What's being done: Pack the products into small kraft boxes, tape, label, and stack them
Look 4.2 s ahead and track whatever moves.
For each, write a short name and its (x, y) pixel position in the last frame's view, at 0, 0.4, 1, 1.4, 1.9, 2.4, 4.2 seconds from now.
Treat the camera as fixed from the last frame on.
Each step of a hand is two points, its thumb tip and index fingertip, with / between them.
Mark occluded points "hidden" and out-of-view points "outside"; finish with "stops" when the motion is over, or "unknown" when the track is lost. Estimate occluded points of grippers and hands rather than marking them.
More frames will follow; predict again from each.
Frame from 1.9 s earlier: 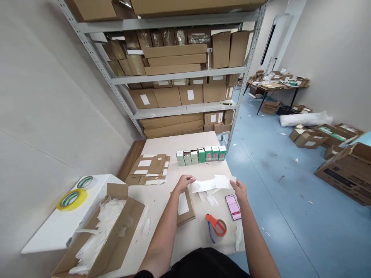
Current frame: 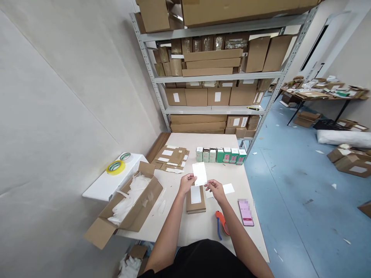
white shipping label: (199, 174) (200, 174) (201, 173) (203, 177) (205, 180) (197, 184) outside
left hand: (198, 177)/(197, 176) (199, 177)/(198, 176) (199, 177)/(197, 176) (201, 178)/(196, 171) (197, 175)/(204, 179) (191, 181)/(193, 184) outside
right hand: (207, 183)/(207, 185) (208, 183)/(208, 185) (209, 184)/(209, 185) (209, 183)/(209, 185) (208, 183)/(208, 184) (204, 185)/(205, 184) outside

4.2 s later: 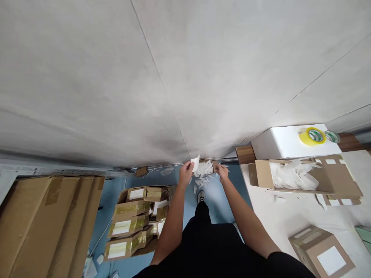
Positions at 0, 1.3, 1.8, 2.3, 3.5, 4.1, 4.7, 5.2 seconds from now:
small kraft box: (322, 251) (322, 251) (322, 251) (322, 251) (330, 252) (324, 246) (324, 238) (318, 233)
white shipping label: (212, 164) outside outside outside (330, 247) (324, 243) (319, 228) hidden
right hand: (216, 162)/(217, 166) outside outside outside (324, 253)/(329, 258) (321, 255)/(325, 261) (331, 263)/(331, 256) unknown

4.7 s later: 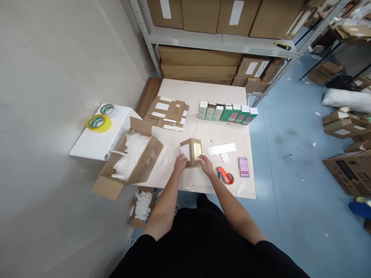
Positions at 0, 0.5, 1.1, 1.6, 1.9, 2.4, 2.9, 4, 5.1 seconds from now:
small kraft box: (191, 152) (180, 160) (167, 149) (115, 226) outside outside outside hidden hidden
left hand: (188, 157)/(185, 152) (183, 167)/(178, 157) (170, 165)/(160, 155) (119, 225)/(107, 209) outside outside unknown

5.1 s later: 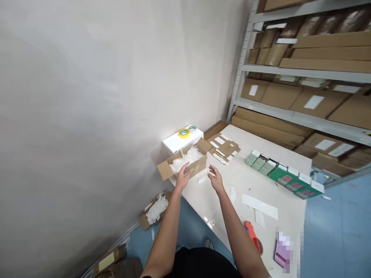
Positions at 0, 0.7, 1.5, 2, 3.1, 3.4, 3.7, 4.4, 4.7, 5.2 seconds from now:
orange and blue tape dispenser: (253, 238) (253, 238) (251, 234) (259, 215) (254, 203) (241, 192) (239, 166) (180, 141) (173, 139) (174, 137)
left hand: (192, 170)/(189, 163) (216, 167)/(217, 162) (229, 191)/(231, 187) (246, 197)/(248, 192) (255, 178)/(257, 183) (246, 167)/(251, 166) (216, 158)/(214, 142) (160, 139)/(160, 133) (151, 141)/(151, 136) (163, 139)/(164, 134)
right hand: (208, 174)/(209, 166) (225, 175)/(231, 169) (242, 230)/(245, 232) (255, 222)/(257, 223) (255, 210)/(254, 211) (241, 197)/(241, 198) (234, 168)/(236, 169) (178, 143)/(181, 145) (172, 142)/(174, 141) (175, 143)/(178, 138)

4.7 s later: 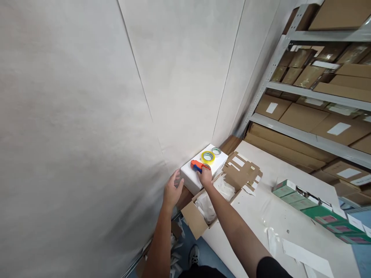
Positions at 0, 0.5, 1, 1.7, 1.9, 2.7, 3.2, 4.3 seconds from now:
pale green product box: (283, 188) (283, 188) (283, 188) (283, 188) (284, 183) (273, 188) (269, 199) (258, 226)
left hand: (182, 179)/(179, 169) (197, 175)/(197, 167) (262, 188)/(264, 182) (300, 198)/(299, 192) (294, 191)/(292, 183) (281, 193)/(283, 185) (276, 197)/(278, 195) (259, 223)/(261, 218)
right hand: (198, 171)/(199, 170) (208, 177)/(211, 168) (279, 203)/(281, 196) (311, 205)/(311, 198) (302, 200)/(303, 193) (285, 196)/(284, 188) (286, 203)/(281, 197) (264, 239)/(265, 226)

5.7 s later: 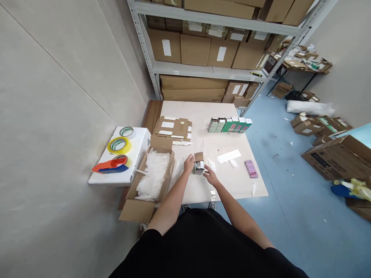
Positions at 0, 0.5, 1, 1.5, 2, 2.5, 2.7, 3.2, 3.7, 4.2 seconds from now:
pale green product box: (199, 164) (199, 165) (200, 167) (199, 167) (198, 168) (196, 169) (197, 169) (198, 167) (207, 171) (207, 171)
pale green tumbler: hidden hidden hidden (199, 166) (198, 165) (197, 165) (200, 162) (206, 142) (212, 142) (216, 141)
right hand: (204, 174)/(203, 165) (201, 167)/(202, 164) (202, 167)/(206, 164) (207, 165)/(208, 161) (197, 169)/(200, 167) (197, 165)/(201, 162) (199, 159)/(205, 157) (207, 134)/(214, 133) (210, 129)/(217, 129) (219, 149)/(217, 132)

